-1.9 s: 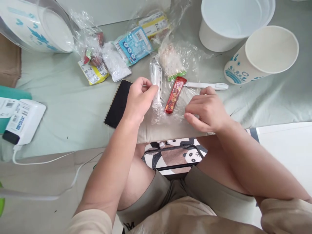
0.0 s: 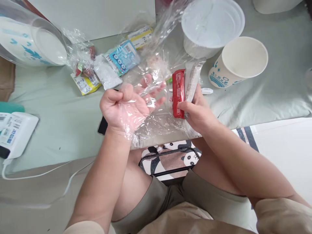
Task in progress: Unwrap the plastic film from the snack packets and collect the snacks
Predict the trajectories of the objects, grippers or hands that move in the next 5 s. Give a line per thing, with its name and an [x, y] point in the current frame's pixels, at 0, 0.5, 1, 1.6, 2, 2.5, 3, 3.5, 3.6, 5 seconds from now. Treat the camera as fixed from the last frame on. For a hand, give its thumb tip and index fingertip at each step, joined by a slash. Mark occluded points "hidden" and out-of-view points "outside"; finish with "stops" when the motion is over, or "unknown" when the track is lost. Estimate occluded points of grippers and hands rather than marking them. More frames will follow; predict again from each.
red and silver snack packets: [185, 90] [205, 81] outside [204, 34] stops
clear plastic film: [150, 94] [136, 84] [141, 83] [138, 110] [166, 97] [173, 99] [166, 102] [159, 108] [158, 111] [164, 124]
left hand: [128, 94]/[122, 108] [108, 86]/[108, 103] [111, 88]/[113, 104] [98, 90]/[109, 108] [123, 91]/[117, 105] [133, 78]/[146, 86] [145, 108]/[138, 92] [132, 101]/[126, 103] [130, 102]/[124, 102] [139, 95]/[128, 93]
right hand: [175, 104]/[181, 83] [188, 99]/[193, 86] [218, 23]/outside [165, 99]/[169, 94] [222, 68]/[209, 72] [195, 88]/[212, 69] [211, 85]/[207, 72] [195, 101]/[196, 107] [196, 101]/[197, 109] [170, 117]/[179, 125]

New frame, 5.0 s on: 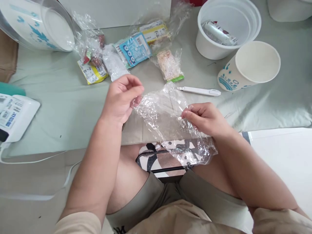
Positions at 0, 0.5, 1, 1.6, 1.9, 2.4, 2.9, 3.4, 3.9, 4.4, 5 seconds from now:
clear plastic film: [171, 120] [168, 121] [165, 120] [162, 118] [161, 118] [163, 111] [164, 105] [168, 107] [165, 110] [179, 96] [176, 106]
left hand: [149, 88]/[137, 86] [165, 105]/[154, 105] [160, 103]/[146, 96] [157, 91]/[149, 100] [157, 89]/[156, 90] [155, 97]/[156, 87] [142, 72]/[132, 74] [153, 75]/[150, 85] [160, 89]/[149, 94] [157, 79]/[156, 89] [175, 100]/[172, 98]
right hand: [178, 114]/[185, 123] [177, 117]/[180, 125] [175, 117]/[181, 124] [174, 117]/[177, 123] [173, 121]/[179, 126] [177, 120]/[183, 128] [179, 111]/[190, 121] [178, 110]/[184, 119] [178, 115]/[183, 123] [186, 98]/[188, 108] [188, 99]/[186, 102]

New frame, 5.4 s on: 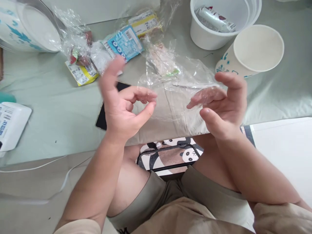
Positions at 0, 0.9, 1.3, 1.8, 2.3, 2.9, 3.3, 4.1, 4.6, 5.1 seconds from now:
clear plastic film: [178, 91] [174, 104] [170, 99] [166, 109] [176, 101] [185, 106] [273, 51] hidden hidden hidden
left hand: [157, 101]/[147, 78] [163, 100]/[160, 95] [162, 103]/[161, 96] [151, 83]/[156, 102] [163, 94]/[155, 93] [190, 107]/[180, 92] [191, 97]/[185, 94] [191, 100]/[185, 103] [189, 101]/[184, 104] [188, 100]/[184, 104]
right hand: [196, 111]/[207, 75] [189, 98]/[187, 84] [175, 105]/[177, 99] [186, 100]/[184, 110] [180, 103]/[186, 103] [183, 98]/[187, 95] [276, 37]/[289, 38] [245, 63]/[236, 61] [252, 62]/[243, 64] [245, 66]/[241, 66]

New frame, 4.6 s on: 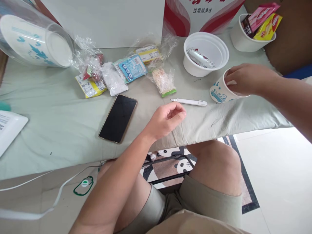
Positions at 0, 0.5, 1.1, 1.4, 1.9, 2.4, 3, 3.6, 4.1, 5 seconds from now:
green-edged cracker packet: [164, 82] [164, 82] [160, 76] [170, 82] [171, 112] [165, 106] [166, 103] [161, 96] [164, 105] [169, 122]
clear plastic film: [164, 80] [164, 80] [159, 75] [169, 76] [172, 111] [165, 105] [165, 102] [161, 96] [163, 105] [167, 122]
white utility knife: [190, 102] [190, 102] [190, 102] [190, 102] [190, 102] [187, 101] [177, 110] [176, 118] [186, 101] [193, 106]
left hand: [189, 115]/[185, 117] [188, 114]/[184, 117] [180, 113]/[176, 118] [162, 101]/[154, 95] [171, 115]/[177, 109] [167, 111]/[166, 109] [171, 106]/[163, 100] [164, 99]/[156, 96] unknown
right hand: [230, 88]/[223, 88] [225, 89]/[222, 90] [158, 90]/[163, 76] [161, 94]/[165, 86] [169, 117]/[175, 95] [188, 107]/[186, 96] [176, 107]/[171, 108] [170, 113]/[179, 114] [183, 105]/[184, 104] [170, 134]/[168, 138]

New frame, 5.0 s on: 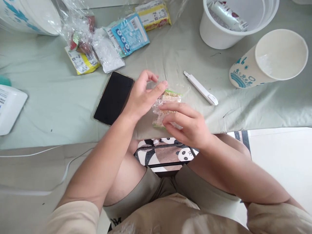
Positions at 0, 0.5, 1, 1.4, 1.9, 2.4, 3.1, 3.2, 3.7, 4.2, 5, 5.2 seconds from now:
green-edged cracker packet: [167, 108] [169, 111] [170, 111] [163, 112] [165, 97] [162, 91] [196, 82] [207, 75] [212, 74] [231, 8] stops
clear plastic film: [166, 109] [170, 105] [174, 109] [168, 95] [186, 98] [186, 93] [168, 76] [163, 83] [159, 98] [159, 103] [160, 105] [162, 98]
left hand: [166, 82]/[159, 84] [174, 88]/[162, 99] [177, 103]/[167, 106] [173, 94]/[172, 99] [173, 93]/[162, 93] [158, 95]/[154, 98] [126, 66]/[122, 77] [125, 69]/[121, 78] [127, 69]/[119, 80] [130, 74]/[124, 85] [120, 64]/[114, 72] [127, 65]/[123, 69]
right hand: [167, 123]/[164, 127] [171, 127]/[174, 129] [175, 119]/[173, 116] [183, 102]/[179, 93] [194, 91]/[194, 98] [198, 103]/[204, 88] [194, 87]/[212, 62] [203, 83]/[225, 56] [206, 83]/[217, 64] outside [193, 91]/[199, 79] [203, 86]/[207, 81]

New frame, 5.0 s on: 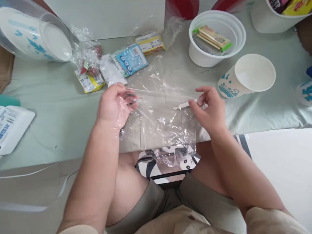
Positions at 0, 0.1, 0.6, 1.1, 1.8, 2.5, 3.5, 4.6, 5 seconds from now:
clear plastic film: [161, 117] [162, 110] [162, 116] [153, 143] [183, 109] [179, 100] hidden [167, 108] [162, 98]
left hand: [126, 86]/[121, 92] [133, 86]/[129, 88] [117, 88]/[116, 94] [115, 93]/[118, 118] [129, 82]/[142, 82] [97, 79]/[102, 89] [178, 116]/[172, 89] [136, 98]/[126, 85] [122, 89]/[110, 78]
right hand: [189, 102]/[193, 93] [197, 98]/[200, 94] [205, 96]/[207, 95] [213, 109]/[183, 93] [202, 92]/[213, 78] [214, 84]/[222, 77] unknown

